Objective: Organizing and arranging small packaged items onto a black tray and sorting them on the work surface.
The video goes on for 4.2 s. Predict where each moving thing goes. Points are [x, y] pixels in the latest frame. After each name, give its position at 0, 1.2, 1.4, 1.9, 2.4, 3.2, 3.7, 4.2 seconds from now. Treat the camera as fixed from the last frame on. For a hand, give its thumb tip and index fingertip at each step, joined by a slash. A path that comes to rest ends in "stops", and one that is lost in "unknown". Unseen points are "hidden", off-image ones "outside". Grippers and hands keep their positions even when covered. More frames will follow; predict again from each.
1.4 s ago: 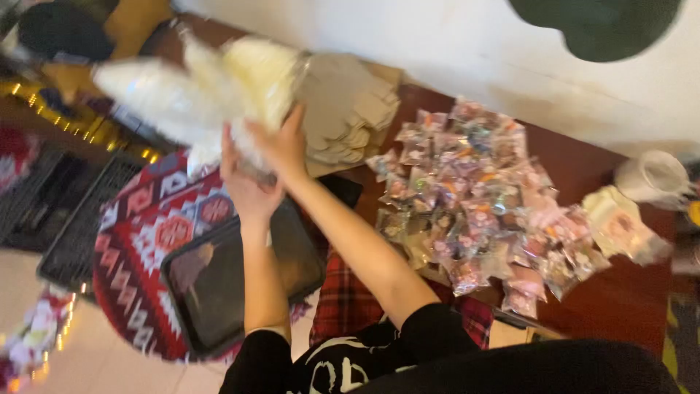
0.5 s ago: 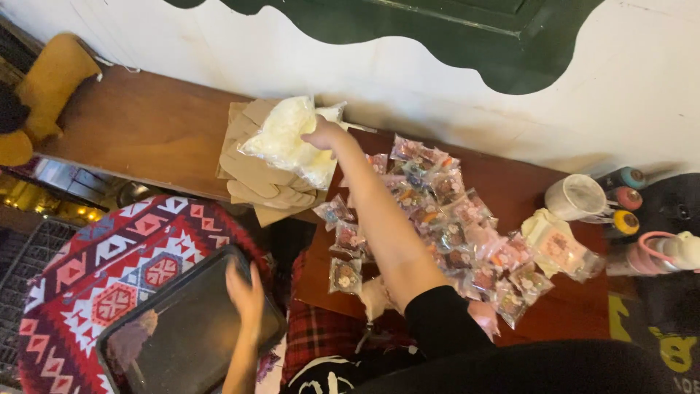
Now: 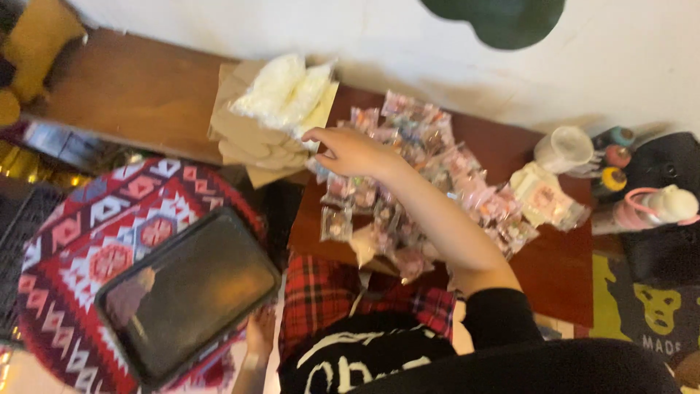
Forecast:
black tray: [187, 295] [179, 311] [153, 292] [205, 192] [255, 164] [271, 162] [275, 172] [268, 169]
clear packet with dark bluish contents: hidden hidden hidden hidden [471, 215] [456, 183] [396, 176] [391, 170]
pink packet with orange piece: hidden hidden hidden hidden hidden hidden [454, 189] [434, 199]
left hand: [253, 306]/[266, 295] [146, 376]/[149, 360] [109, 368]/[114, 345] [245, 284]/[249, 265] [223, 250]/[226, 239] [267, 257]/[269, 239] stops
right hand: [318, 159]/[306, 142] [251, 268]/[262, 260] [257, 253]/[262, 248] [332, 234]/[332, 220] [462, 226]/[463, 208] [449, 193]/[459, 163] [442, 200]/[446, 180] [436, 214]/[436, 183]

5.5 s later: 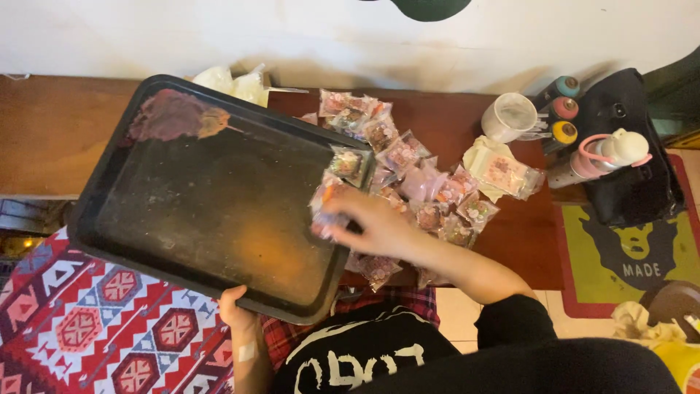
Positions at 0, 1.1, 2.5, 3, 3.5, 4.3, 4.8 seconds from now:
black tray: [223, 197] [207, 206] [201, 205] [217, 198] [208, 207] [222, 214] [214, 212]
clear packet with dark bluish contents: [347, 163] [328, 154] [314, 146] [334, 149] [315, 151] hidden hidden
pink packet with orange piece: [329, 192] [312, 185] [302, 177] [319, 177] [303, 180] [329, 209] [328, 206]
clear packet with mauve contents: [326, 222] [313, 217] [303, 207] [321, 204] [303, 208] [327, 243] [327, 239]
clear packet with dark red contents: hidden [360, 212] [301, 244] [312, 231] [298, 242] [313, 277] [312, 272]
pink flowered packet with orange piece: hidden hidden [365, 190] [293, 273] [289, 274] [301, 306] [300, 301]
clear packet with pink and olive contents: hidden hidden hidden hidden [369, 196] [299, 173] [304, 174]
left hand: [236, 289]/[240, 276] [240, 293]/[234, 274] [232, 286]/[228, 272] [245, 278]/[237, 257] [231, 284]/[233, 272] [239, 308]/[234, 285] [239, 305]/[237, 285]
right hand: [333, 227]/[326, 204] [359, 228]/[364, 202] [367, 199]/[363, 187] [310, 284]/[304, 282] [363, 215]/[363, 188] [305, 191]/[302, 173] [315, 181]/[322, 172]

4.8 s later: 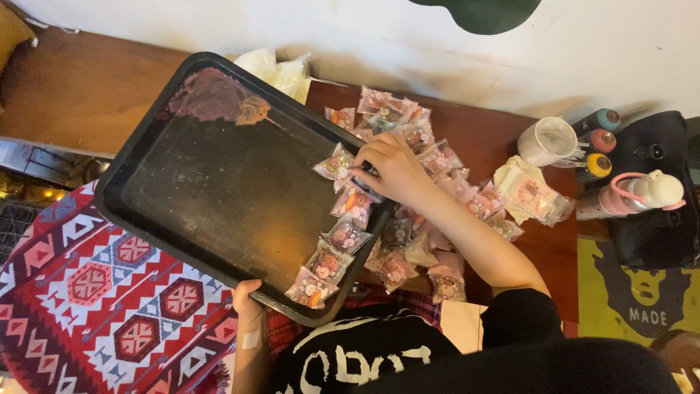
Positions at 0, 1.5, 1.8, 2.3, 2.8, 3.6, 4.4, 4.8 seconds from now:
black tray: [243, 188] [245, 191] [240, 190] [231, 194] [239, 191] [223, 193] stops
clear packet with dark bluish contents: hidden hidden [368, 175] [359, 174] [356, 171] [351, 165] [352, 161] [352, 157]
pink packet with orange piece: [353, 202] hidden [348, 202] [344, 202] [341, 199] [337, 194] stops
clear packet with mauve contents: [347, 234] [343, 235] [338, 231] [332, 229] [336, 224] [328, 224] hidden hidden
clear packet with dark red contents: [327, 264] [326, 262] [321, 262] [317, 259] [327, 252] [317, 253] stops
clear packet with pink and olive contents: [336, 166] [340, 164] [333, 162] [325, 163] [329, 155] [316, 157] stops
clear packet with brown contents: hidden [321, 202] [317, 198] [311, 198] [315, 192] [303, 192] stops
pink packet with reddish contents: hidden [436, 161] [434, 159] [430, 157] [346, 207] [289, 224] [281, 219] [287, 219]
pink and orange flowered packet: hidden hidden hidden hidden hidden [406, 180] [274, 261] [278, 252]
right hand: [353, 175]/[361, 168] [333, 225]/[323, 194] [401, 148]/[414, 117] [424, 166]/[429, 136] [337, 214]/[328, 203] [397, 186]/[407, 164] [282, 260]/[271, 251] [321, 215]/[308, 214]

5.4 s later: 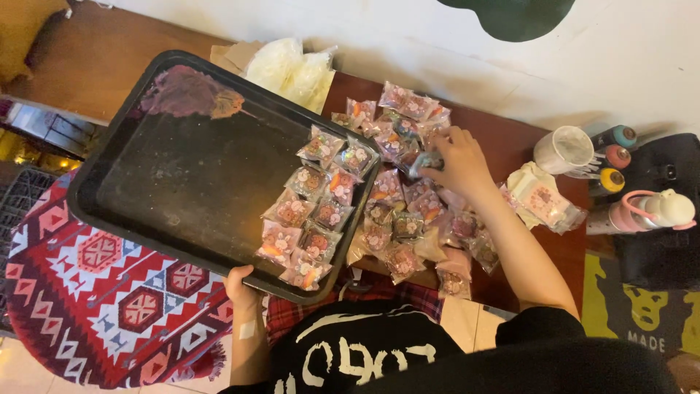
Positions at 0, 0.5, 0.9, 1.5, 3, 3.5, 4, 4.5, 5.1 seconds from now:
black tray: [225, 177] [247, 175] [263, 182] [245, 193] [247, 177] [252, 183] [265, 186] [253, 185] [232, 183]
clear packet with dark bluish contents: [357, 156] [380, 172] [396, 182] [367, 174] [377, 169] [385, 174] [394, 180] [381, 179] [363, 169]
pink packet with orange piece: [341, 186] [360, 198] [372, 206] [348, 200] [356, 195] [365, 203] [364, 202] [364, 202] [344, 195]
clear packet with mauve contents: [331, 213] [352, 220] [356, 235] [333, 230] [342, 222] [352, 226] [351, 229] [349, 232] [333, 225]
clear packet with dark red contents: [318, 242] [335, 249] [338, 263] [316, 258] [324, 251] [335, 255] [340, 260] [331, 259] [316, 253]
pink flowered packet with orange piece: [305, 270] [320, 278] [320, 288] [301, 286] [308, 277] [319, 282] [322, 287] [313, 285] [302, 280]
clear packet with pink and olive contents: [322, 147] [346, 158] [363, 166] [332, 162] [345, 154] [350, 157] [365, 162] [354, 161] [331, 157]
clear packet with brown contents: [306, 182] [326, 191] [340, 197] [313, 196] [323, 187] [332, 192] [332, 193] [333, 195] [312, 190]
pink packet with reddish contents: [290, 210] [310, 213] [317, 224] [292, 223] [301, 214] [311, 218] [311, 220] [312, 223] [293, 218]
pink and orange flowered packet: [278, 243] [296, 245] [300, 254] [277, 254] [286, 245] [297, 249] [301, 252] [292, 251] [277, 249]
gray-blue flowered packet: [424, 163] [315, 175] [327, 143] [297, 143] [311, 133] [320, 138] [330, 138] [320, 139] [297, 135]
pink flowered packet: hidden hidden hidden [431, 130] [297, 167] [306, 171] [323, 162] [312, 167] [290, 165]
clear packet with red-brown contents: hidden hidden hidden hidden [469, 141] [377, 178] [296, 194] [289, 195] [270, 195]
left hand: [244, 268]/[242, 245] [258, 268]/[255, 244] [263, 274]/[262, 252] [243, 276]/[249, 256] [250, 266]/[249, 244] [261, 270]/[258, 244] [262, 272]/[260, 245] [256, 273]/[256, 247] [241, 272]/[246, 256]
right hand: [424, 174]/[433, 147] [314, 199]/[318, 180] [326, 153]/[324, 133] [427, 146]/[427, 118] [462, 153]/[474, 132] [371, 186]/[363, 158] [310, 223]/[300, 193] [386, 171]/[381, 156] [424, 168]/[425, 142]

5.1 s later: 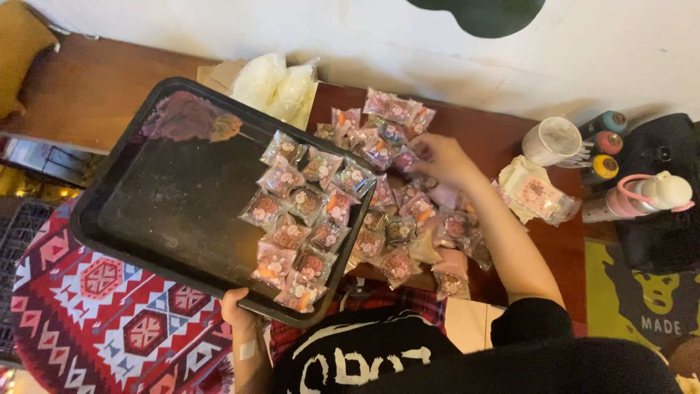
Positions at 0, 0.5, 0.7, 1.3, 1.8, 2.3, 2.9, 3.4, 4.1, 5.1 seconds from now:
black tray: [224, 201] [236, 200] [239, 198] [269, 187] [263, 188] [238, 200] [239, 201] [270, 193] [257, 191] [249, 198]
clear packet with dark bluish contents: [354, 177] [364, 177] [368, 180] [399, 178] [394, 177] [364, 177] [368, 179] [399, 179] [386, 174] [374, 199]
pink packet with orange piece: [337, 205] [346, 203] [350, 206] hidden hidden [348, 205] [350, 206] [376, 203] hidden [352, 224]
clear packet with mauve contents: [328, 235] [335, 235] [340, 234] [349, 234] [357, 234] [335, 234] [338, 236] [343, 236] [350, 236] [335, 253]
clear packet with dark red contents: [313, 265] [319, 264] [325, 264] [347, 262] [342, 261] [320, 264] [323, 264] [343, 268] [333, 261] [314, 278]
pink flowered packet with orange piece: [300, 293] [306, 293] [311, 292] [332, 286] [326, 286] [306, 292] [308, 293] [327, 293] [317, 288] [295, 304]
clear packet with pink and olive contents: [322, 167] [330, 164] [339, 164] [368, 164] [364, 159] [332, 166] [335, 167] [365, 164] [353, 159] [344, 180]
clear packet with brown contents: [305, 202] [315, 202] [319, 201] hidden hidden [315, 201] [317, 202] [344, 198] hidden [319, 214]
pink packet with reddish contents: [287, 232] [294, 231] [300, 230] [313, 228] [323, 227] [295, 233] [299, 233] [305, 231] [314, 228] [296, 243]
pink and orange flowered packet: [273, 264] [280, 262] [287, 260] [310, 254] [305, 256] [279, 265] [283, 265] [300, 269] [293, 260] [272, 275]
gray-blue flowered packet: [284, 150] [293, 147] [299, 147] [334, 140] [325, 143] [295, 148] [298, 148] [328, 141] [316, 143] [310, 156]
pink flowered packet: [281, 178] [289, 176] [296, 177] [327, 166] [312, 170] [291, 175] [293, 175] [322, 170] [308, 169] [302, 183]
clear packet with red-brown contents: [262, 210] [271, 208] [277, 206] [290, 201] [302, 197] [276, 203] [279, 203] [305, 195] [296, 195] [282, 209]
clear packet with magenta contents: [407, 160] [380, 150] [328, 160] [281, 227] [280, 220] [254, 231] [257, 230] [264, 226] [274, 220] [259, 230]
clear packet with green and pink contents: hidden hidden hidden hidden hidden [397, 129] [387, 129] [250, 235] [253, 250] [236, 258]
left hand: [238, 289]/[243, 273] [246, 288]/[245, 266] [252, 285]/[248, 260] [273, 273]/[273, 253] [268, 275]/[267, 250] [245, 286]/[248, 266] [247, 284]/[246, 259] [266, 278]/[263, 243] [258, 275]/[259, 251] [234, 281]/[244, 258]
right hand: [413, 173]/[412, 147] [395, 149]/[387, 132] [340, 161]/[329, 137] [290, 220]/[294, 214] [310, 211]/[307, 202] [417, 125]/[390, 117] [390, 145]/[384, 118] [283, 254]/[244, 254] [329, 211]/[311, 199] [434, 169]/[434, 156]

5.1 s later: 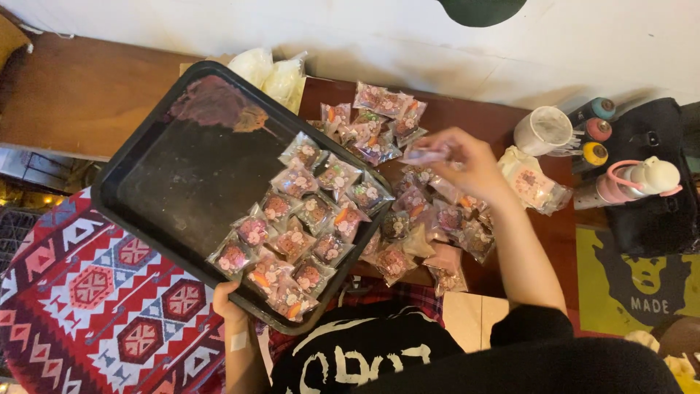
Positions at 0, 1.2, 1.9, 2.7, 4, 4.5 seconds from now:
black tray: [242, 197] [254, 192] [223, 200] [271, 197] [265, 198] [266, 202]
clear packet with dark bluish contents: [369, 194] [380, 197] [353, 191] [391, 209] [385, 201] hidden
pink packet with orange piece: [348, 220] [358, 220] [333, 217] [368, 234] [362, 225] [364, 231]
clear packet with mauve contents: [331, 250] [338, 251] [318, 248] [347, 259] [342, 252] [344, 258]
clear packet with pink and olive contents: [338, 176] [351, 177] [321, 175] hidden [355, 180] hidden
clear packet with brown contents: [314, 211] [326, 211] [300, 211] [339, 220] [332, 212] [336, 222]
pink packet with reddish contents: [292, 241] [300, 238] [278, 242] [312, 243] [307, 238] [309, 246]
pink and orange flowered packet: [269, 275] [275, 268] [256, 277] [283, 273] [280, 269] [281, 277]
gray-blue flowered packet: [303, 152] [314, 150] [284, 151] hidden [327, 153] hidden
pink flowered packet: [295, 181] [307, 178] [277, 181] hidden [317, 183] hidden
clear packet with red-brown contents: [277, 207] [287, 203] [260, 209] [302, 211] [296, 206] [296, 213]
clear packet with magenta contents: [254, 230] [263, 225] [237, 233] [275, 228] [269, 224] [273, 234]
clear packet with green and pink contents: [231, 258] [238, 252] [215, 263] [248, 252] [243, 249] [246, 254]
pink packet with orange strip: [424, 154] [291, 129] [256, 134] [311, 136] [303, 134] [307, 138]
pale pink packet with orange contents: hidden hidden [380, 148] [290, 173] [287, 167] hidden
clear packet with gray-green contents: hidden hidden hidden hidden [380, 138] [260, 193]
left hand: [230, 282]/[240, 258] [235, 277]/[245, 261] [214, 289]/[221, 263] [241, 277]/[249, 274] [240, 272]/[252, 261] [242, 279]/[249, 254]
right hand: [429, 161]/[429, 148] [383, 127]/[377, 113] [381, 159]/[373, 135] [312, 182]/[291, 173] [379, 153]/[363, 128] [294, 198]/[269, 188]

